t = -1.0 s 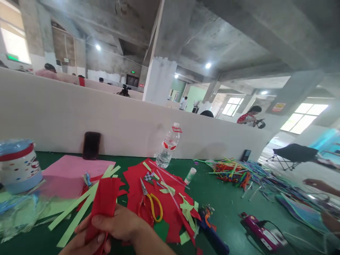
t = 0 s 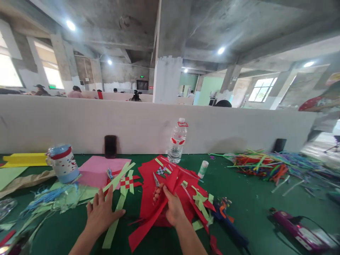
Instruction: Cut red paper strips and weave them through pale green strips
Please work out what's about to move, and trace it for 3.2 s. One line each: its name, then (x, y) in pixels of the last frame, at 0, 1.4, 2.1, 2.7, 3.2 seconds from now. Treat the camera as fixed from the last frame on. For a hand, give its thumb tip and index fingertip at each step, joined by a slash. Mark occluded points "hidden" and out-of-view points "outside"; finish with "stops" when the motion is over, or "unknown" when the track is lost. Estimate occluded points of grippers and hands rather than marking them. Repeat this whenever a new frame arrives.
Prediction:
red paper strip: hidden (163, 208) (126, 199) (95, 194) (72, 190)
red paper strip: hidden (162, 209) (125, 200) (95, 194) (72, 190)
red paper strip: hidden (163, 208) (126, 199) (95, 194) (72, 190)
pale green paper strip: (114, 183) (99, 178) (104, 193) (77, 175) hidden
pale green paper strip: (109, 186) (98, 178) (118, 193) (93, 180) hidden
pale green paper strip: (115, 220) (99, 179) (105, 193) (77, 174) hidden
red and green woven paper fish: (127, 182) (127, 182) (126, 186) (124, 190) (128, 187)
left hand: (119, 209)/(110, 188) (96, 182)/(93, 180) (125, 206)/(127, 207) (92, 198)/(91, 198) (88, 197)/(88, 194)

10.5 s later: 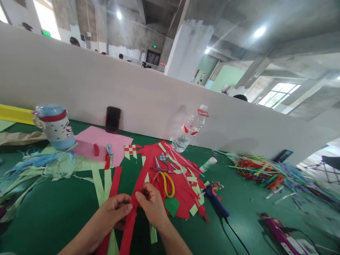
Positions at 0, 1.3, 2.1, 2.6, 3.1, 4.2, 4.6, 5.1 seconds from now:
red paper strip: (134, 205) (128, 204) (135, 205) (136, 203) (137, 204) (140, 199) (129, 188) (129, 186)
small blue checkered woven piece: (163, 157) (163, 157) (163, 157) (163, 157) (163, 157) (163, 157) (163, 157) (170, 148)
left hand: (137, 203)/(135, 205) (134, 202)/(133, 204) (140, 213)/(138, 221) (140, 212)/(136, 221) (139, 212)/(135, 223) (138, 208)/(136, 217) (131, 195)/(132, 199) (130, 194)/(131, 198)
right hand: (136, 192)/(138, 195) (144, 186)/(140, 179) (142, 184)/(143, 190) (143, 183)/(143, 189) (147, 182)/(147, 190) (155, 177)/(150, 184) (160, 164)/(161, 160) (171, 153)/(173, 150)

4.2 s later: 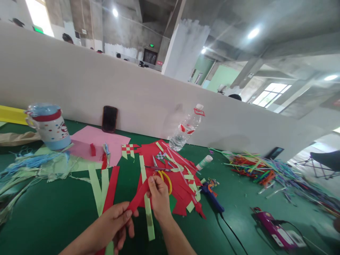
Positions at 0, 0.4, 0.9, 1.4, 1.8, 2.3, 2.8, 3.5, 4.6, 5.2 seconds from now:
red paper strip: (138, 198) (127, 187) (126, 185) (126, 185) (129, 187) (130, 230) (107, 244) (100, 220) outside outside
red paper strip: (109, 200) (109, 200) (109, 200) (109, 200) (109, 200) (109, 200) (109, 200) (109, 200) (109, 200) (77, 225)
small blue checkered woven piece: (160, 156) (160, 156) (166, 147) (179, 155) hidden hidden hidden hidden hidden hidden
left hand: (136, 206)/(134, 215) (129, 193)/(129, 197) (127, 192)/(129, 197) (127, 192)/(129, 196) (130, 196)/(132, 202) (120, 230)/(120, 236) (95, 219)/(93, 232) (77, 220)/(77, 225) (67, 231)/(73, 222) (98, 214)/(111, 211)
right hand: (153, 175)/(148, 183) (158, 162)/(158, 159) (168, 151)/(170, 148) (181, 151)/(183, 150) (145, 177)/(143, 173) (125, 197)/(119, 204) (104, 239)/outside (118, 211)/(121, 204) (111, 219)/(107, 206) (111, 234)/(98, 215)

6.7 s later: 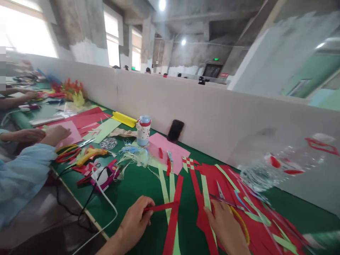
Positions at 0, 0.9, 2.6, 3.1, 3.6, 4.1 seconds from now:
red paper strip: (161, 207) (168, 222) (174, 221) stops
pale green paper strip: (208, 209) (210, 217) (190, 238) (188, 236) stops
left hand: (151, 209)/(154, 208) (162, 210)/(161, 201) unknown
right hand: (209, 205)/(209, 204) (211, 210)/(207, 209) (194, 224)/(191, 235) (195, 219)/(193, 231) (194, 218)/(194, 234) (194, 219)/(193, 234)

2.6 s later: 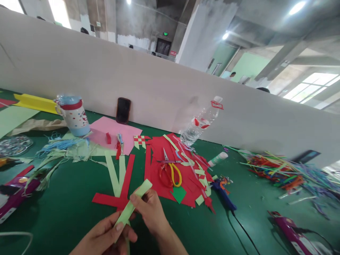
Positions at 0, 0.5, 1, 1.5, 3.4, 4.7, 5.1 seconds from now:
red paper strip: (110, 201) (110, 201) (110, 201) (110, 201) (110, 201) (109, 189) (112, 196)
pale green paper strip: (132, 205) (132, 204) (132, 203) (132, 203) (128, 201) (150, 217) (153, 209)
right hand: (130, 194)/(132, 203) (134, 188)/(136, 197) (133, 188)/(137, 200) (133, 189)/(136, 200) (143, 187)/(139, 190) (147, 212)/(152, 224) (151, 204)/(153, 215)

